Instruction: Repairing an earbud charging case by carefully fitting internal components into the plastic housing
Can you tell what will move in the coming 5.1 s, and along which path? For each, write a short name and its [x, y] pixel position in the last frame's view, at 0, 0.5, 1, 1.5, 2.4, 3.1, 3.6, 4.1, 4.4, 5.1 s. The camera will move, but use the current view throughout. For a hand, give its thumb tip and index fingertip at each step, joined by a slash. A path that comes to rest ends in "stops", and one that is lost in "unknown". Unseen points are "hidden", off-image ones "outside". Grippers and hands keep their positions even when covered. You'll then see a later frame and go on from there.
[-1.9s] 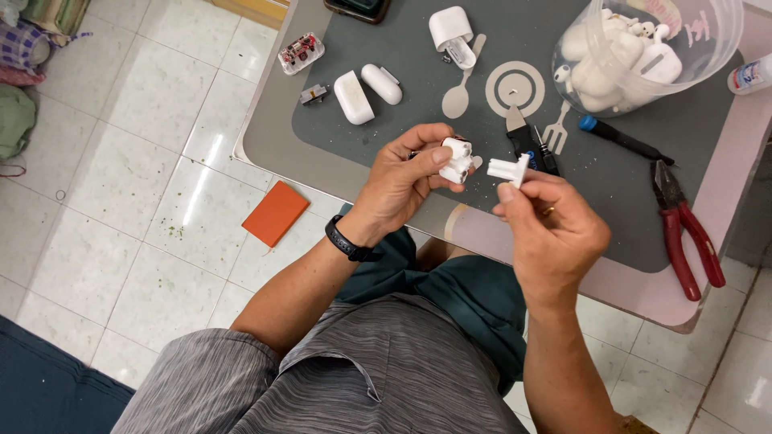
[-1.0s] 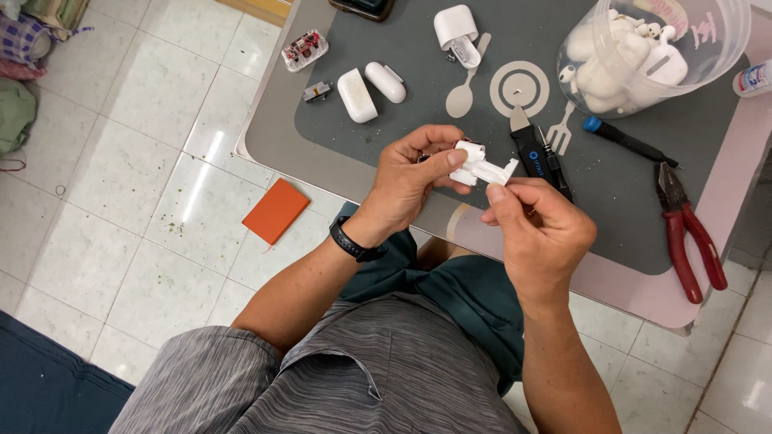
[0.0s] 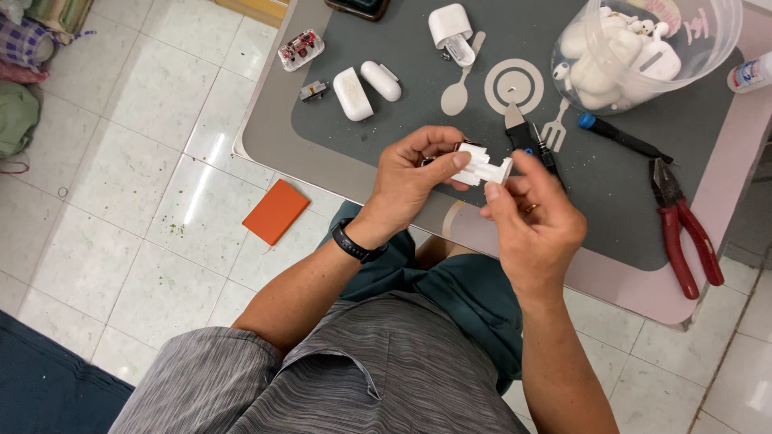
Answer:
white inner case assembly with red circuit board: [470, 163] [467, 164] [461, 165] [464, 170] [473, 175] [477, 170] [480, 172] [475, 185] [466, 195] [457, 193]
white T-shaped plastic insert: [493, 172] [496, 173] [492, 185] [487, 184] [483, 181] [487, 176] [490, 178] [482, 192] hidden hidden
left hand: [465, 157]/[460, 137] [463, 156]/[462, 137] [456, 156]/[456, 137] [464, 167]/[464, 142] [471, 170]/[469, 146] [460, 162]/[467, 136] [468, 181]/[468, 143] [466, 186]/[471, 152] [455, 191]/[468, 151] [447, 191]/[468, 155]
right hand: [497, 185]/[520, 154] [499, 187]/[486, 169] [497, 186]/[497, 188] [487, 184]/[486, 192] [488, 187]/[493, 163] [493, 181]/[497, 164] [494, 186]/[500, 169] [477, 206]/[500, 168] [440, 222]/[467, 164] [429, 203]/[463, 162]

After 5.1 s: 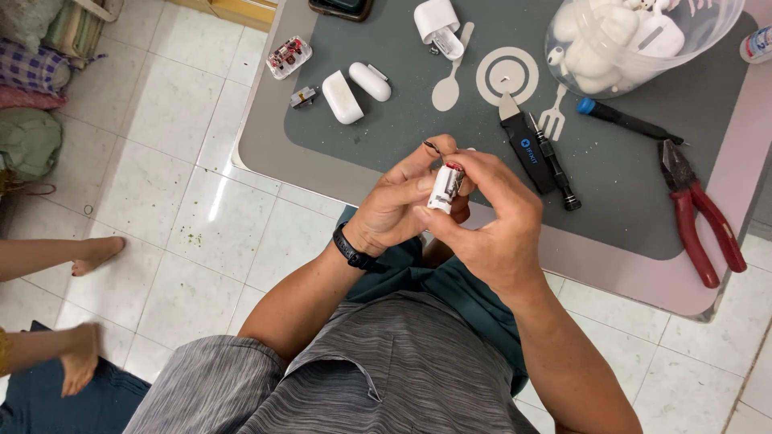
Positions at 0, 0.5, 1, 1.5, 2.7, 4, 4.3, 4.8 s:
white inner case assembly with red circuit board: [446, 188] [451, 197] [452, 208] [455, 204] [478, 191] [491, 160] [487, 163] [486, 164]
left hand: [436, 187]/[457, 149] [443, 191]/[464, 168] [443, 199]/[453, 189] [450, 190]/[473, 147] [466, 184]/[491, 153] [477, 175]/[481, 133] [470, 167]/[479, 135] [478, 177]/[484, 148]
right hand: [417, 201]/[448, 156] [421, 196]/[455, 172] [426, 202]/[446, 179] [419, 199]/[448, 176] [446, 193]/[473, 168] [503, 174]/[505, 154] [499, 177]/[504, 156] [497, 181]/[509, 163]

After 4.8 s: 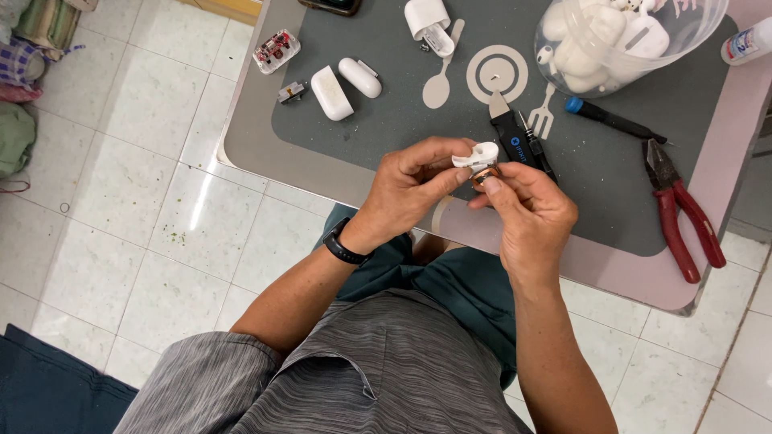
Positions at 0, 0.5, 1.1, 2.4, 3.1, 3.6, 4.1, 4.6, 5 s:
white inner case assembly with red circuit board: [479, 162] [477, 169] [466, 170] stops
left hand: [472, 174]/[477, 145] [474, 182]/[473, 174] [465, 178]/[467, 146] [462, 160]/[468, 135] [455, 157]/[463, 130] [451, 157]/[458, 133] [450, 161]/[458, 138] [462, 177]/[465, 139] [466, 178]/[471, 140]
right hand: [490, 178]/[502, 160] [489, 179]/[499, 165] [485, 186]/[489, 182] [494, 175]/[496, 156] [477, 168]/[488, 153] [455, 180]/[482, 172] [454, 174]/[477, 174] [470, 176]/[477, 180] [472, 177]/[482, 149]

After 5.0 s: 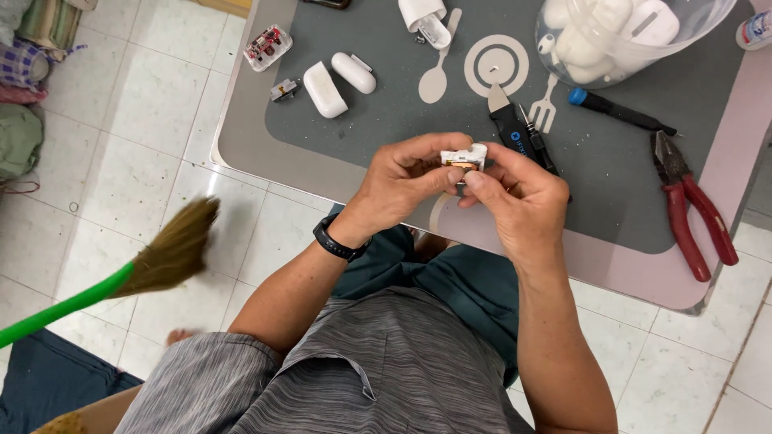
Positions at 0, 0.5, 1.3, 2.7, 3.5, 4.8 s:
white inner case assembly with red circuit board: [463, 163] [459, 160] [458, 160] [465, 173] [493, 187] [525, 184]
white earbud case outer shell: [324, 90] [324, 90] [324, 90] [324, 90] [324, 90] [409, 144]
left hand: [462, 176]/[467, 136] [465, 174]/[469, 133] [453, 153]/[458, 120] [456, 183]/[462, 162] [471, 212]/[475, 171] [416, 185]/[396, 95]
right hand: [469, 174]/[480, 145] [472, 173]/[479, 148] [473, 165]/[479, 145] [474, 185]/[481, 155] [502, 195]/[511, 170] [534, 203]/[541, 169]

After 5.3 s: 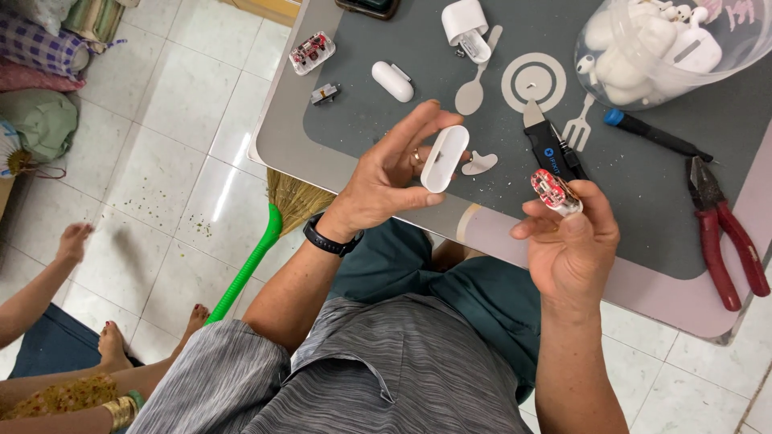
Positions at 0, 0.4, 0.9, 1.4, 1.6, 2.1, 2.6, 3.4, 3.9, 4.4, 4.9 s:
white inner case assembly with red circuit board: [555, 193] [560, 193] [521, 206] [509, 188] [505, 188] [505, 190] [505, 192] [526, 203] [526, 205] [549, 197] [544, 198]
white earbud case outer shell: [444, 158] [387, 126] [377, 112] stops
left hand: [447, 203]/[434, 102] [402, 151]/[389, 104] [507, 204]/[512, 166] [508, 200]/[512, 161] [507, 203]/[510, 162] [501, 198]/[508, 165] [505, 204]/[509, 167] [513, 220]/[531, 170] [512, 222]/[533, 175] [475, 129]/[488, 88] [474, 41]/[490, 46]
right hand: [573, 218]/[579, 185] [581, 215]/[582, 186] [526, 218]/[530, 197] [514, 208]/[538, 165] [508, 207]/[526, 169] [511, 203]/[521, 172] [505, 206]/[520, 172] [540, 211]/[531, 182] [536, 214]/[531, 176] [560, 208]/[560, 170] [554, 212]/[555, 174]

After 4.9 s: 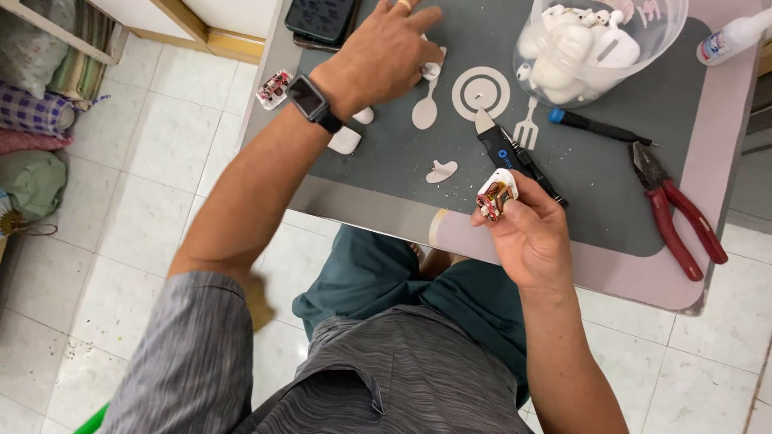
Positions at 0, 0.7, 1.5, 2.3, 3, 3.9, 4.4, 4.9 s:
white inner case assembly with red circuit board: [496, 194] [508, 190] [492, 189] [484, 190] [484, 199] [476, 197] [471, 199] [467, 199]
white earbud case lid: [429, 69] [427, 149] [436, 138] [440, 159] [440, 166] [447, 168] [459, 180] [462, 177]
left hand: [417, 61]/[432, 64] [410, 157]/[436, 126] [425, 150]/[441, 130] [436, 171]/[440, 162] [442, 177]/[443, 163] [450, 188]/[459, 162] [457, 194]/[474, 167] [461, 185]/[479, 166]
right hand: [506, 205]/[503, 171] [517, 203]/[514, 170] [490, 201]/[511, 172] [482, 202]/[499, 174] [474, 204]/[489, 175] [476, 204]/[508, 164] [471, 209]/[504, 165] [469, 209]/[500, 166]

